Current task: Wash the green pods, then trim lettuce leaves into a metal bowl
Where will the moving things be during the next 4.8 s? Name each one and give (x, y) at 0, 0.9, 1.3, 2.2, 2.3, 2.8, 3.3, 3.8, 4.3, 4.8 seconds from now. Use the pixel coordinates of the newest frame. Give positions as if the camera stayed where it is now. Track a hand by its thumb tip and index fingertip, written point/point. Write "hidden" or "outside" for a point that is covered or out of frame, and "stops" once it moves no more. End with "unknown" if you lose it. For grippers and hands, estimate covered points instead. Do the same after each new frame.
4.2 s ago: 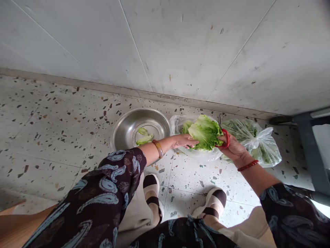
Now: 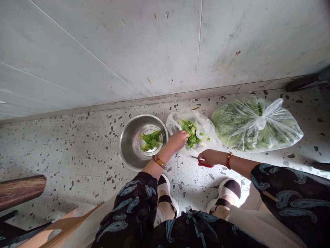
red-handled scissors: (202, 161) (209, 137) (213, 137) (196, 127) (196, 129) (199, 131) (206, 145) (206, 147) stops
ruffled lettuce leaf with pale stem: (188, 128) (187, 127) (186, 126) (187, 138) (186, 139) (191, 140) (186, 143) (189, 148) (188, 150) (189, 152)
left hand: (185, 139)/(188, 141) (196, 145)/(193, 134) (188, 138)/(190, 131) (183, 141)/(184, 130) (183, 141)/(184, 130) (198, 147)/(193, 129) (192, 143)/(190, 134) (197, 146)/(194, 138) (196, 148)/(194, 141) (198, 151)/(197, 145)
right hand: (199, 163)/(202, 164) (202, 134)/(204, 137) (203, 133)/(205, 136) (190, 134)/(192, 120) (190, 134)/(191, 121) (193, 134)/(194, 125) (200, 150)/(198, 139) (198, 150)/(197, 145) (200, 152)/(201, 150) (197, 154)/(198, 151)

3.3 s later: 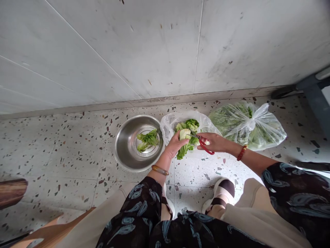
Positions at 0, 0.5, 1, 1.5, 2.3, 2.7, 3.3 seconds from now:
red-handled scissors: (203, 143) (202, 145) (203, 148) (202, 148) (205, 144) (205, 138) (199, 133)
ruffled lettuce leaf with pale stem: (184, 141) (187, 146) (185, 148) (186, 150) (185, 149) (184, 147) (192, 138)
left hand: (190, 140)/(188, 133) (195, 143)/(192, 137) (193, 146)/(191, 140) (195, 149)/(194, 143) (194, 150)/(192, 143) (189, 140)/(190, 139) (189, 136)/(187, 129)
right hand: (197, 147)/(196, 137) (195, 148)/(194, 144) (197, 150)/(198, 149) (194, 151)/(195, 149) (197, 147)/(195, 142) (196, 136)/(197, 135) (195, 139)/(194, 128)

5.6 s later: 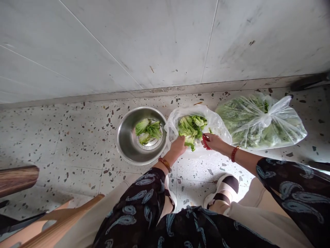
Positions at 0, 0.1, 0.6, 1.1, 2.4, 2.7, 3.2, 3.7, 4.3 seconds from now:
red-handled scissors: (205, 141) (205, 141) (209, 133) (210, 126) (209, 142) (214, 135) (210, 137) (198, 143) (201, 133)
small pale green lettuce leaf: (186, 130) (187, 129) (185, 130) (193, 128) (192, 139) (182, 130) (159, 128) (141, 127) (141, 127)
left hand: (190, 147)/(187, 142) (190, 149)/(189, 143) (181, 129)/(180, 128) unknown
right hand: (200, 143)/(201, 139) (201, 142)/(201, 138) (203, 136)/(203, 129) (205, 128)/(204, 120) (202, 143)/(201, 145) (206, 134)/(204, 135) (202, 136)/(203, 137) (196, 144)/(196, 145) (196, 130)/(197, 133)

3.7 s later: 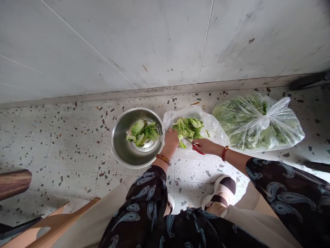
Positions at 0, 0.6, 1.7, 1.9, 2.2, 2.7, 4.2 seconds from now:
red-handled scissors: (195, 146) (198, 136) (211, 124) (220, 129) (201, 149) (193, 137) hidden
head of lettuce: hidden (180, 130) (178, 132) (177, 136) (189, 141) (182, 135) (175, 141)
left hand: (179, 138)/(178, 132) (180, 138)/(177, 126) (167, 111)/(182, 118) (171, 119)/(188, 121) (184, 149)/(188, 124) (176, 149)/(175, 127) (172, 145)/(173, 139)
right hand: (193, 148)/(193, 148) (193, 133)/(194, 135) (203, 126)/(202, 112) (210, 131)/(215, 114) (188, 149)/(201, 130) (181, 143)/(194, 125) unknown

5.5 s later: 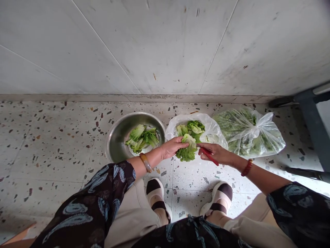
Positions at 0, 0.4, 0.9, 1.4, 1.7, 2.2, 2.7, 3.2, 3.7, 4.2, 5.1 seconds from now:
red-handled scissors: (206, 152) (206, 152) (206, 152) (211, 144) (210, 143) (211, 143) (216, 143) (214, 149) (214, 153) (217, 154) (213, 157)
head of lettuce: (188, 147) (189, 146) (190, 149) (188, 148) (188, 148) (190, 145) (188, 142) (193, 144) (195, 146) (196, 145) (195, 148)
outer lettuce leaf: (185, 153) (186, 152) (185, 156) (151, 141) stops
left hand: (191, 145)/(192, 143) (192, 143)/(193, 141) (194, 149)/(193, 147) (158, 147)/(161, 140) (183, 142)/(182, 140) (195, 153)/(189, 140) (190, 145)/(188, 132) (198, 151)/(197, 134) (204, 153)/(201, 142) (205, 152)/(203, 144) (204, 155)/(202, 145)
right hand: (200, 157)/(195, 149) (199, 152)/(197, 152) (197, 151)/(197, 152) (203, 141)/(204, 142) (203, 141)/(203, 141) (204, 140)/(203, 141) (209, 141)/(206, 139) (209, 158)/(202, 140) (209, 164)/(201, 142) (210, 155)/(202, 147) (206, 164)/(203, 153)

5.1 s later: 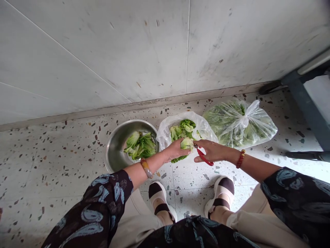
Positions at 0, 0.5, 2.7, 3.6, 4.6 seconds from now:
red-handled scissors: (202, 154) (201, 152) (199, 148) (201, 148) (199, 137)
head of lettuce: (185, 147) (184, 145) (178, 148) (178, 148) hidden
inner lettuce leaves: hidden hidden (146, 155) (143, 147) (143, 147)
light green frilly lettuce leaf: hidden hidden (174, 141) (174, 141) (177, 151)
left hand: (193, 153)/(192, 144) (191, 149)/(189, 142) (155, 150)/(153, 141) (176, 143)/(175, 142) (178, 147)/(179, 147)
right hand: (194, 161)/(192, 151) (192, 152)/(192, 150) (190, 149)/(194, 150) (193, 149)/(195, 148) (189, 141)/(192, 133)

